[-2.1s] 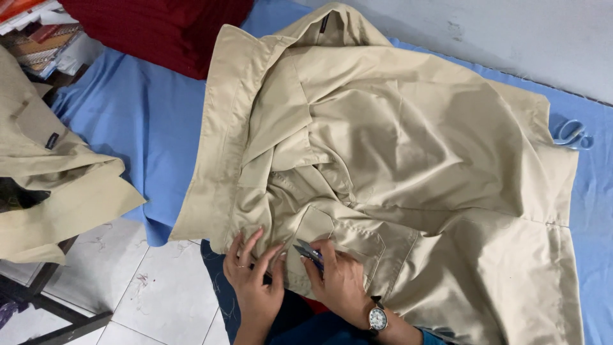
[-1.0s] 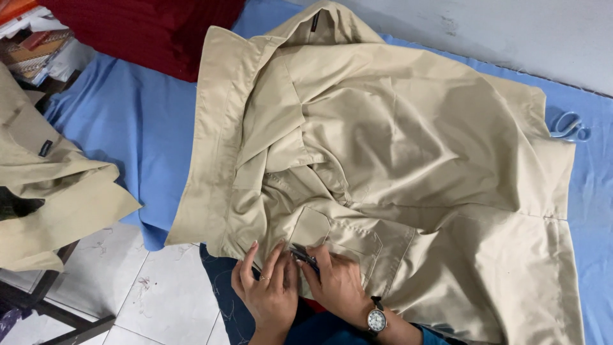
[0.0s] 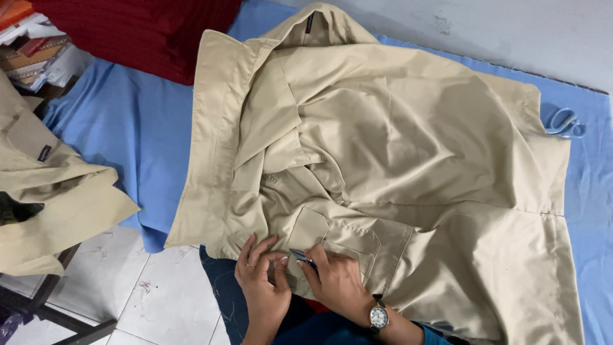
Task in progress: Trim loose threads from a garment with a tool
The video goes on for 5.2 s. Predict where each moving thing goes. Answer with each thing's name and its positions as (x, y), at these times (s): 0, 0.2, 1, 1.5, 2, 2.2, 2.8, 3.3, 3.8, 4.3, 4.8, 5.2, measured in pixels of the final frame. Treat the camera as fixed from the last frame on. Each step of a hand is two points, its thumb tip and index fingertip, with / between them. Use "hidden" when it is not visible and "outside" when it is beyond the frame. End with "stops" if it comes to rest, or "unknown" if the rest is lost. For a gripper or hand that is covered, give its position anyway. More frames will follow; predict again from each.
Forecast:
dark thread snips: (303, 257) (304, 267) (347, 283) (350, 215) (356, 222) (357, 222) (352, 215) (337, 217) (340, 224) (332, 219) (341, 223) (336, 222)
left hand: (282, 256)/(286, 261) (279, 255)/(282, 259) (250, 258)/(242, 268) (328, 238)/(297, 207) (287, 212)/(287, 207) (245, 206)/(255, 207) (304, 225)/(302, 226) (301, 228)/(304, 233) (307, 220)/(315, 223) (314, 225)/(318, 218) (302, 217)/(318, 214) (301, 218)/(315, 216)
right hand: (302, 263)/(309, 257) (301, 274)/(309, 260) (336, 307)/(331, 277) (333, 216)/(341, 218) (337, 222)/(343, 226) (338, 221)/(344, 227) (334, 213)/(337, 214) (321, 217)/(330, 222) (317, 235)/(335, 224) (310, 233)/(332, 213) (331, 228)/(339, 221) (326, 227)/(336, 217)

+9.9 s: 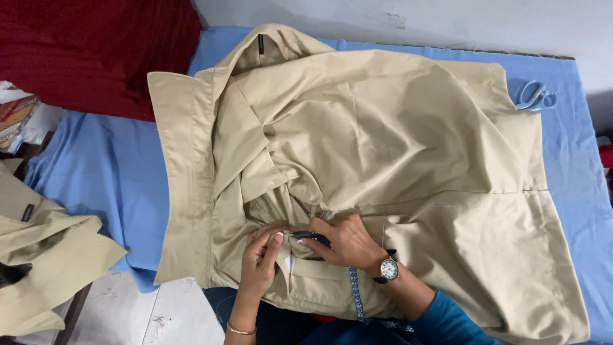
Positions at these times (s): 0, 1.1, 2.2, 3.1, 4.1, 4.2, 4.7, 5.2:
dark thread snips: (310, 236) (321, 234) (322, 236) (322, 231) (307, 242) (307, 241) (341, 283) (480, 253)
left hand: (280, 236)/(294, 229) (294, 242)/(296, 236) (292, 243)/(299, 236) (296, 244)/(291, 238) (288, 241)/(280, 252) (290, 242)/(281, 252) (291, 244)/(289, 235) (294, 245)/(280, 260)
right hand: (302, 240)/(314, 230) (310, 240)/(322, 238) (307, 240)/(324, 240) (310, 244)/(306, 219) (295, 242)/(292, 233) (297, 240)/(293, 235) (324, 288)/(344, 288) (475, 255)/(471, 240)

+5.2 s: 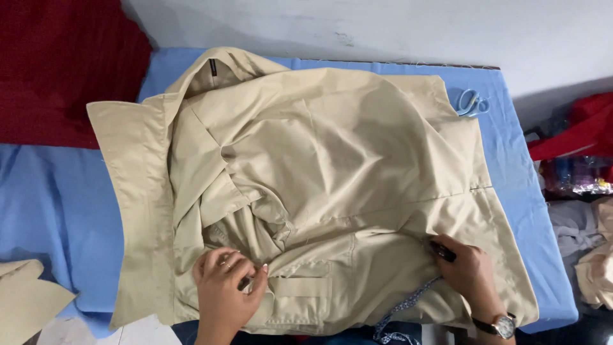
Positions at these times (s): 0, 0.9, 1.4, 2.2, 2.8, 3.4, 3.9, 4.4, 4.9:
khaki collared shirt: (311, 196) (305, 187) (302, 186) (303, 183) (315, 180) (316, 182) (313, 188) (310, 183) (310, 199)
dark thread snips: (442, 251) (503, 232) (511, 248) (463, 279) (456, 246) (438, 235) (434, 232) (386, 222) (325, 223)
left hand: (262, 266)/(250, 283) (321, 252)/(322, 238) (307, 263)/(275, 194) (319, 327)/(329, 280) (426, 225)/(427, 219) (390, 201)/(395, 208) (341, 312)/(337, 326) (260, 303)/(254, 286) (277, 235)/(280, 231)
right hand: (437, 253)/(433, 239) (494, 227)/(486, 216) (503, 242)/(514, 252) (432, 290)/(454, 259) (447, 240)/(452, 239) (428, 234)/(434, 234) (426, 232)/(432, 227) (371, 223)/(372, 218) (315, 225)/(318, 229)

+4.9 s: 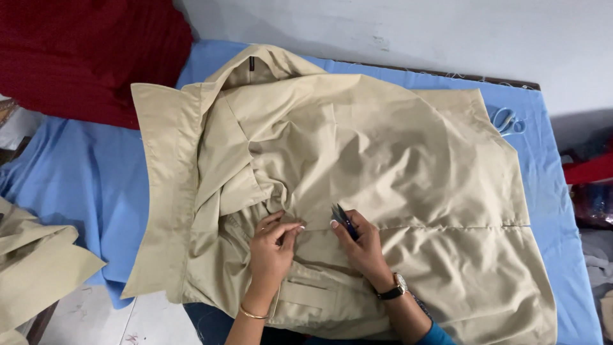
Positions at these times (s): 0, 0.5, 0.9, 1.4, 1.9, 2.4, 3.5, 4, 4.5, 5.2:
dark thread snips: (345, 221) (320, 240) (322, 240) (326, 237) (315, 238) (311, 238) (310, 237) (337, 237) (325, 215) (339, 250)
left hand: (297, 228)/(300, 225) (283, 229)/(287, 229) (300, 233)/(291, 219) (292, 233)/(295, 234) (295, 237)/(295, 237) (299, 242)/(299, 242) (295, 232)/(297, 239) (246, 248)/(259, 257) outside/(222, 342) (287, 234)/(286, 236)
right hand: (335, 222)/(338, 227) (313, 244)/(322, 239) (314, 246)/(323, 239) (318, 241)/(326, 235) (310, 244)/(321, 244) (309, 243)/(320, 248) (310, 243)/(322, 247) (318, 242)/(333, 240) (313, 218)/(324, 214) outside

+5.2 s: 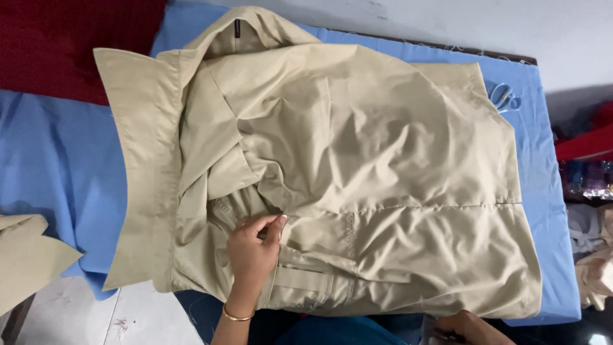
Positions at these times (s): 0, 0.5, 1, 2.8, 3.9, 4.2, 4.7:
khaki collared shirt: (328, 174) (330, 179) (328, 180) (331, 181) (343, 189) (347, 184) (354, 181)
dark thread snips: (335, 233) (347, 261) (339, 241) (323, 206) (380, 217) stops
left hand: (281, 219)/(280, 221) (261, 221)/(266, 221) outside (223, 329)/outside (232, 240)/(224, 223) (221, 198)/(217, 191) (142, 272)/(150, 277)
right hand: (430, 339)/(426, 337) (331, 261)/(339, 258) (326, 238)/(322, 232) (298, 212)/(302, 208) (366, 220)/(372, 212) (366, 220)/(376, 219) (367, 220)/(376, 220)

